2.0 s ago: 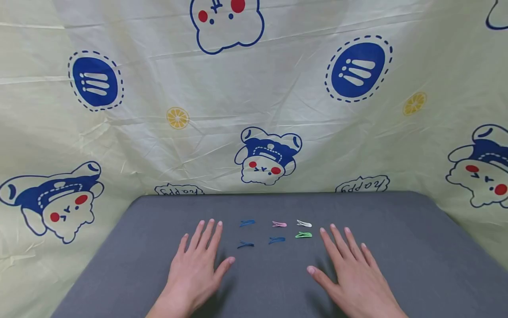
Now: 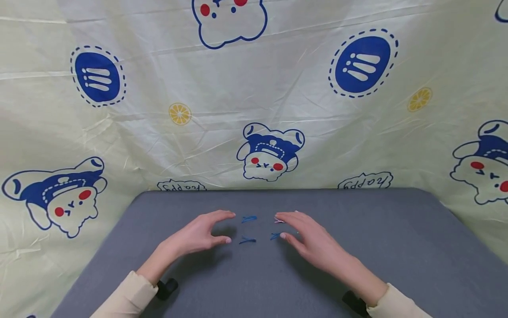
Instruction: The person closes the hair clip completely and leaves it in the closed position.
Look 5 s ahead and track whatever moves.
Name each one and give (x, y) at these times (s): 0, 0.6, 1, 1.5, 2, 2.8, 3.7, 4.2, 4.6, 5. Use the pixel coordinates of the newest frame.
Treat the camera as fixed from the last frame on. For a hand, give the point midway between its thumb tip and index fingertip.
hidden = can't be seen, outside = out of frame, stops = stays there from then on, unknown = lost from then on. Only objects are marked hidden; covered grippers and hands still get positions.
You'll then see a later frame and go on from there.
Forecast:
blue hair clip: (248, 240) (248, 240) (248, 240) (248, 240) (247, 241) (247, 241) (253, 233) (261, 232) (269, 235) (277, 238)
left hand: (243, 227) (243, 229) (246, 233) (247, 237) (247, 237) (246, 236) (251, 232) (256, 232) (263, 234) (269, 241)
right hand: (286, 226) (272, 229) (264, 233) (261, 237) (259, 238) (259, 237) (267, 232) (275, 232) (282, 235) (290, 238)

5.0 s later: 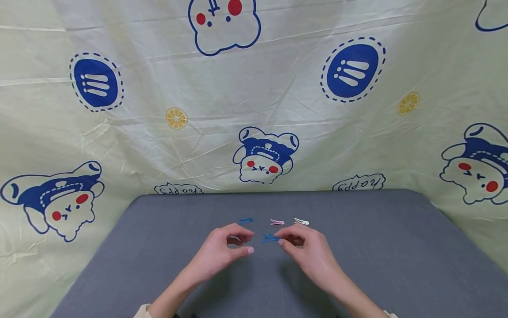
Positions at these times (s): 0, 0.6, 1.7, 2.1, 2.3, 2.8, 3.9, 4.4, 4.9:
blue hair clip: (271, 238) (275, 247) (269, 251) (268, 250) (267, 251) stops
left hand: (264, 241) (268, 247) (274, 252) (273, 250) (272, 250) (272, 253) stops
right hand: (285, 238) (289, 244) (284, 248) (282, 247) (281, 248) (280, 252) (280, 253) (281, 249) (278, 253)

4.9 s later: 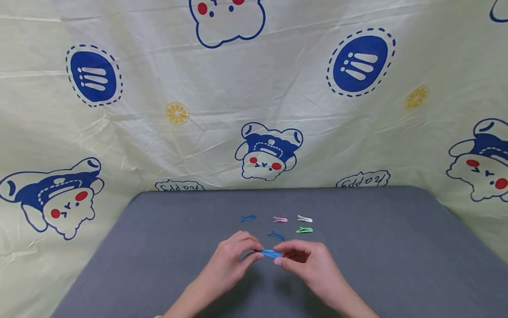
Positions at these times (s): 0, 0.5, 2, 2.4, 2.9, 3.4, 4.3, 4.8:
blue hair clip: (271, 254) (268, 251) (249, 256) stops
left hand: (274, 254) (269, 252) (252, 256) (252, 257) (251, 257) (250, 257) (257, 231) (271, 212)
right hand: (282, 252) (278, 253) (262, 256) (262, 257) (261, 256) (262, 256) (272, 239) (290, 216)

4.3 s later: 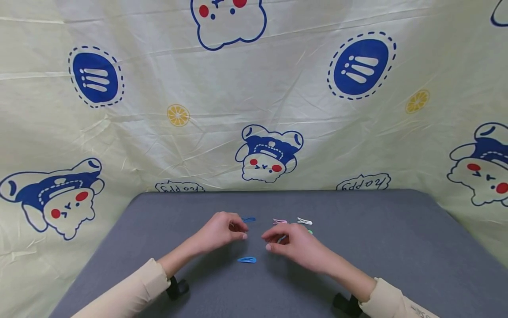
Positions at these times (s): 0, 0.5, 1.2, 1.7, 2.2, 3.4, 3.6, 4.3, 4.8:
pink hair clip: (280, 222) (280, 222) (280, 222) (280, 222) (280, 222) (282, 210) (283, 209) (285, 214) (286, 227)
left hand: (257, 233) (271, 214) (277, 214) (278, 218) (278, 219) (279, 211) (279, 210) (279, 217) (279, 228)
right hand: (272, 241) (290, 218) (293, 212) (291, 218) (291, 221) (294, 209) (295, 208) (299, 214) (300, 225)

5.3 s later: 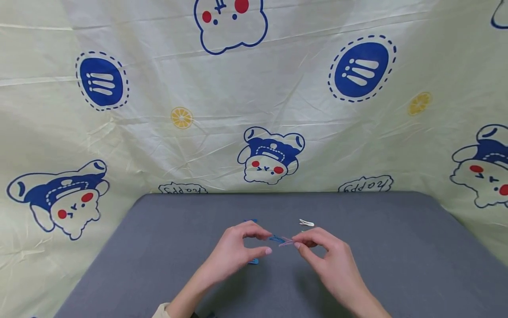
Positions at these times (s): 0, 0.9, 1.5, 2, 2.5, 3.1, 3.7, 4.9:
pink hair clip: (287, 242) (283, 248) (284, 257) (283, 254) (281, 251) (278, 252) (275, 253) (276, 260)
left hand: (281, 242) (289, 249) (288, 254) (287, 253) (284, 251) (280, 251) (278, 253) (277, 260)
right hand: (302, 239) (296, 247) (297, 252) (296, 247) (291, 252) (289, 253) (288, 254) (288, 261)

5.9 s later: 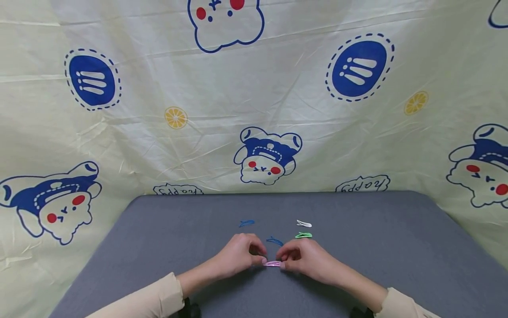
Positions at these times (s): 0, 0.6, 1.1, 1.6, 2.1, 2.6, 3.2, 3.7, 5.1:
green hair clip: (304, 235) (304, 235) (304, 235) (304, 235) (304, 235) (303, 236) (303, 236) (304, 231) (300, 224)
left hand: (276, 256) (284, 235) (296, 229) (301, 229) (300, 233) (301, 234) (300, 233) (298, 226) (287, 222)
right hand: (287, 259) (298, 243) (309, 233) (317, 228) (316, 229) (314, 232) (315, 234) (316, 230) (312, 223)

